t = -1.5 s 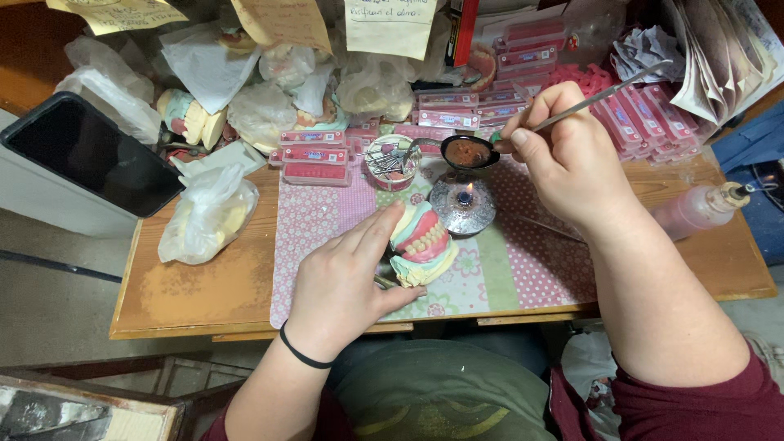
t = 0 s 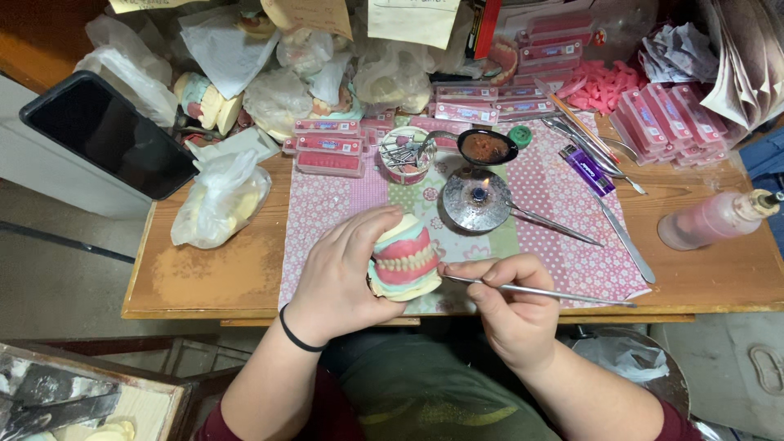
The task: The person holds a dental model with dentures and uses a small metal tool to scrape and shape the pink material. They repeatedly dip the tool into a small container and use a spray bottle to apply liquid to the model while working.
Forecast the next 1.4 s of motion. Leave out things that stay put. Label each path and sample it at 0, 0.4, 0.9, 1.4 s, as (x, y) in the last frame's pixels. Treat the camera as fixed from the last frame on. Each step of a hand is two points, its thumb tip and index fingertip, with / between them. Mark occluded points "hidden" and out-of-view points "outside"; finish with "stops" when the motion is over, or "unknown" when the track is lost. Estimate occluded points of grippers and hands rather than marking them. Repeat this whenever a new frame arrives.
thin metal wax carving tool: (537, 292) (526, 293) (525, 284) (534, 273)
left hand: (417, 291)/(399, 220) (410, 288)/(380, 219) (422, 298)/(384, 227) (430, 318)/(400, 223)
right hand: (476, 288)/(492, 283) (465, 287)/(481, 282) (454, 275)/(476, 269) (469, 266)/(492, 263)

